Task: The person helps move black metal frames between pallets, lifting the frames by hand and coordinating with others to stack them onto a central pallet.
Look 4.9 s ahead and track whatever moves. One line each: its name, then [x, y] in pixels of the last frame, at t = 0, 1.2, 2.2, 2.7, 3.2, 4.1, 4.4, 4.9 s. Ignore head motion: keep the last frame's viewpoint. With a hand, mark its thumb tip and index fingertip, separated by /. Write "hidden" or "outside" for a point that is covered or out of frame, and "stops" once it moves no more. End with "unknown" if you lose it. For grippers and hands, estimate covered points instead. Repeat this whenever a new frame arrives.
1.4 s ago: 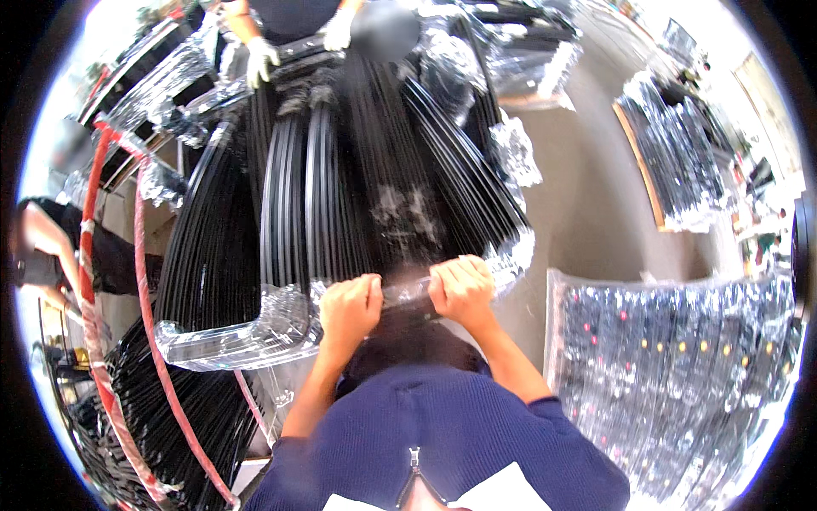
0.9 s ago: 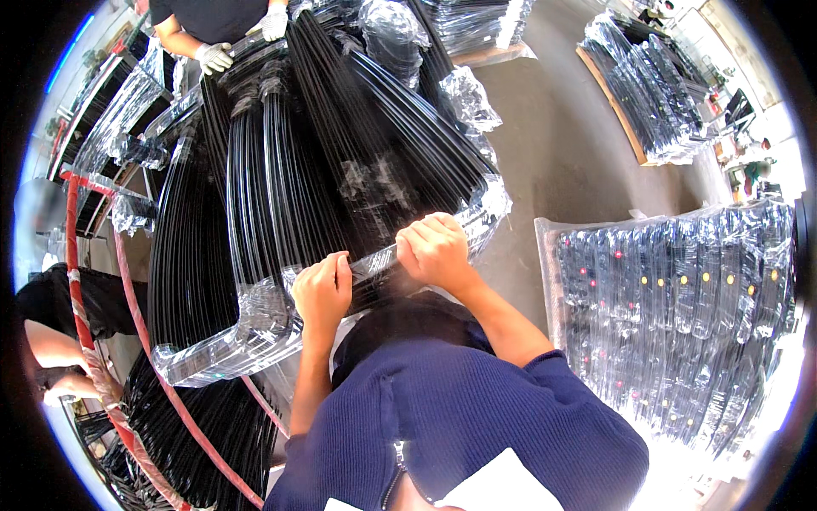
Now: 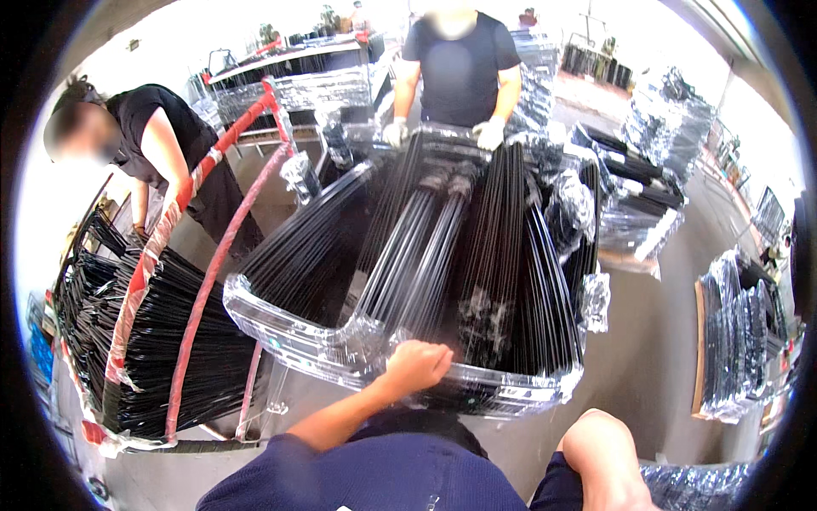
left hand: [450, 356]/[440, 360] [452, 351]/[440, 359] outside [386, 311]/[379, 293] [390, 320]/[375, 306] [391, 318]/[372, 289] stops

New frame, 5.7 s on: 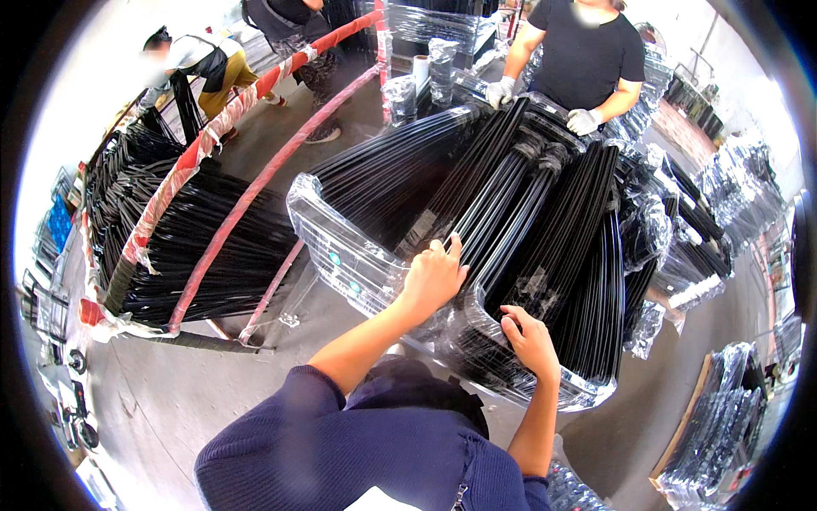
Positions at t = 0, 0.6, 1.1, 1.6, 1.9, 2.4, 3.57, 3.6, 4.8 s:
left hand: [465, 267]/[454, 235] [460, 252]/[441, 240] [453, 248]/[434, 241] [454, 250]/[437, 241] [461, 252]/[445, 241] [466, 254]/[457, 235] [439, 238]/[429, 239] [442, 237]/[431, 238] [440, 236]/[425, 229]
right hand: [506, 321]/[506, 308] [509, 312]/[507, 311] [504, 304]/[502, 306] [506, 304]/[505, 302] [516, 301]/[516, 300] [530, 304]/[534, 305] [560, 349]/[559, 360] [562, 348]/[560, 361] [559, 349]/[554, 364]

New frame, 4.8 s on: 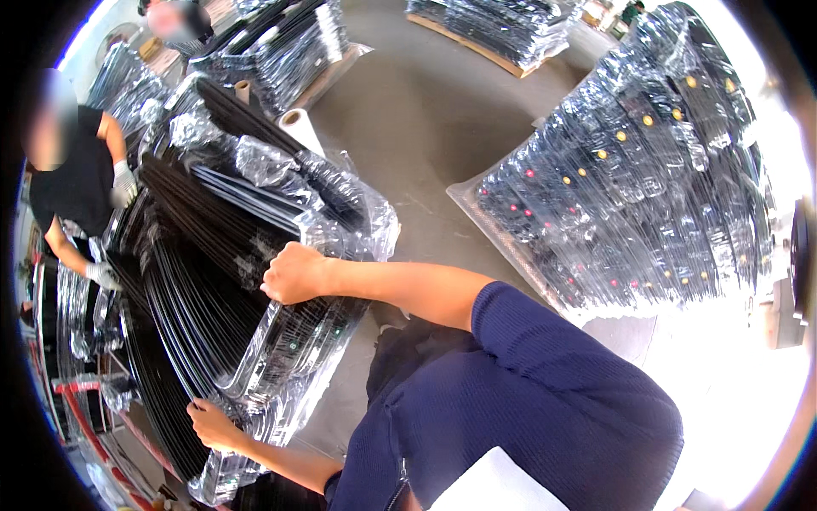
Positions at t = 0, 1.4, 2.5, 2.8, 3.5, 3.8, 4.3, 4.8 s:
left hand: [194, 398]/[194, 406] [196, 400]/[195, 406] [196, 383]/[197, 389] [194, 397]/[197, 405] [199, 389]/[188, 385] [252, 312]/[238, 299] [320, 240]/[306, 218] [423, 98]/[409, 76]
right hand: [268, 290]/[290, 287] [269, 292]/[290, 287] [281, 268]/[293, 264] [270, 288]/[291, 283] [269, 291]/[288, 287] [284, 281]/[285, 278] [385, 173]/[371, 161] [472, 102]/[470, 95]

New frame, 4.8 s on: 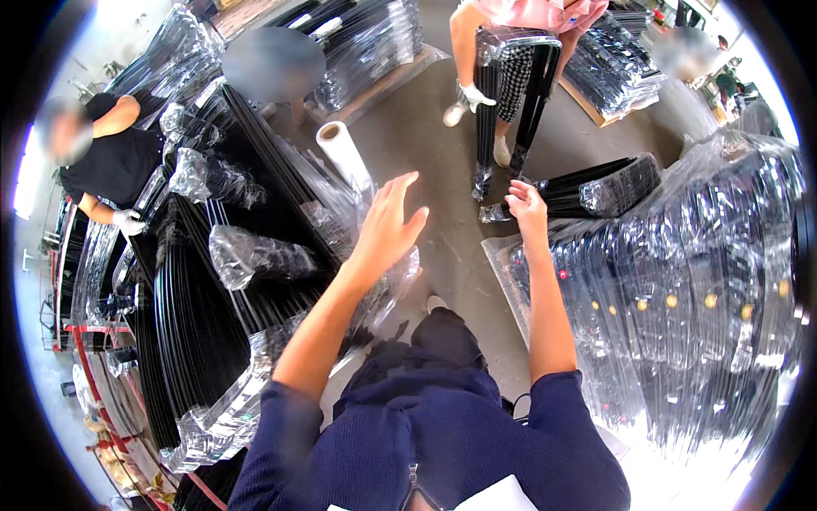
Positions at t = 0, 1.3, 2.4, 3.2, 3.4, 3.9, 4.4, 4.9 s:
plastic-wrapped bundle of black U-shaped metal frames: [513, 77] [499, 21] [255, 150] [124, 376] [127, 361] [175, 343] [211, 345] [221, 349]
left hand: [422, 212]/[413, 174] outside unknown
right hand: [509, 196]/[511, 183] [540, 35]/[537, 36] [279, 142]/[257, 148] [103, 370]/[108, 369] [111, 369]/[116, 366] [172, 352]/[177, 353] [214, 367]/[217, 362] [218, 370]/[222, 369]

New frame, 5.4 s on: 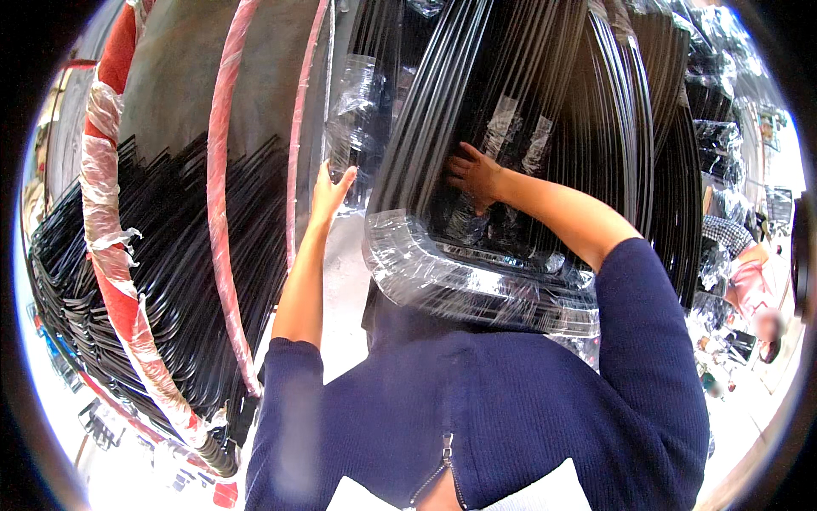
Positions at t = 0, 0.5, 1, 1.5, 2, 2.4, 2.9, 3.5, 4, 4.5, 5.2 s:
plastic-wrapped bundle of black U-shaped metal frames: [500, 121] [502, 119] [507, 93] [506, 82] [538, 71] [538, 71] [538, 71] [538, 71] [538, 71] [538, 71] hidden
plastic-wrapped bundle of black U-shaped metal frames: [788, 334] [788, 334] [788, 334] [788, 334] [788, 334] [788, 334] [767, 334] [777, 318] [754, 259] [695, 180] [545, 94]
left hand: [353, 168]/[329, 157] [364, 174]/[336, 160] [366, 182]/[339, 165] [362, 174]/[337, 157] [462, 211]/[463, 159] [719, 339]/[732, 316] unknown
right hand: [479, 208]/[453, 179] [452, 199]/[456, 181] [450, 191]/[450, 177] [459, 183]/[456, 157] [687, 363]/[717, 328] [706, 368]/[713, 351] [747, 344]/[746, 320] [774, 342]/[767, 313] [762, 284]/[753, 259] [712, 224]/[677, 195] [542, 128]/[530, 117]

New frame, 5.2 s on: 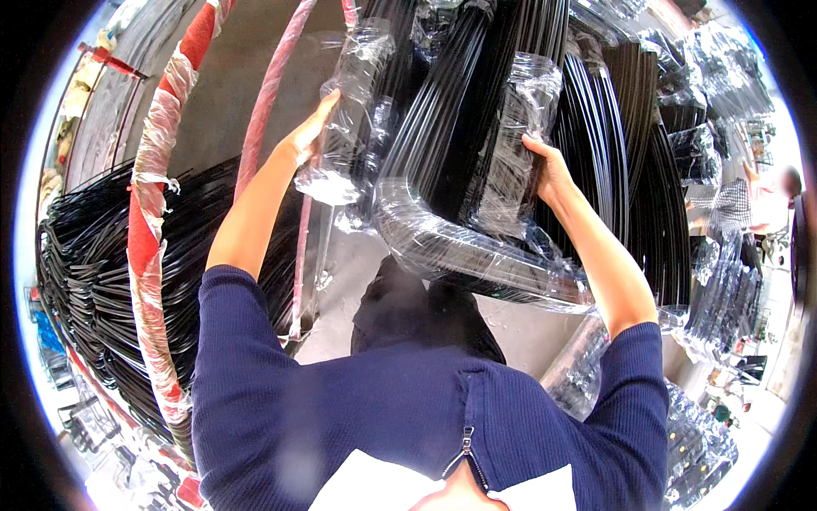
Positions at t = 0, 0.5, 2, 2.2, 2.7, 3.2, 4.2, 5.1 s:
plastic-wrapped bundle of black U-shaped metal frames: [526, 115] [508, 142] [509, 92] [540, 109] [527, 90] stops
left hand: [337, 90]/[349, 109] [351, 142]/[358, 152] [363, 182]/[344, 162] [373, 163]/[369, 149] [449, 477]/outside unknown
right hand: [523, 138]/[515, 134] [493, 181]/[488, 183] [493, 176]/[491, 185] [652, 324]/[643, 251] unknown

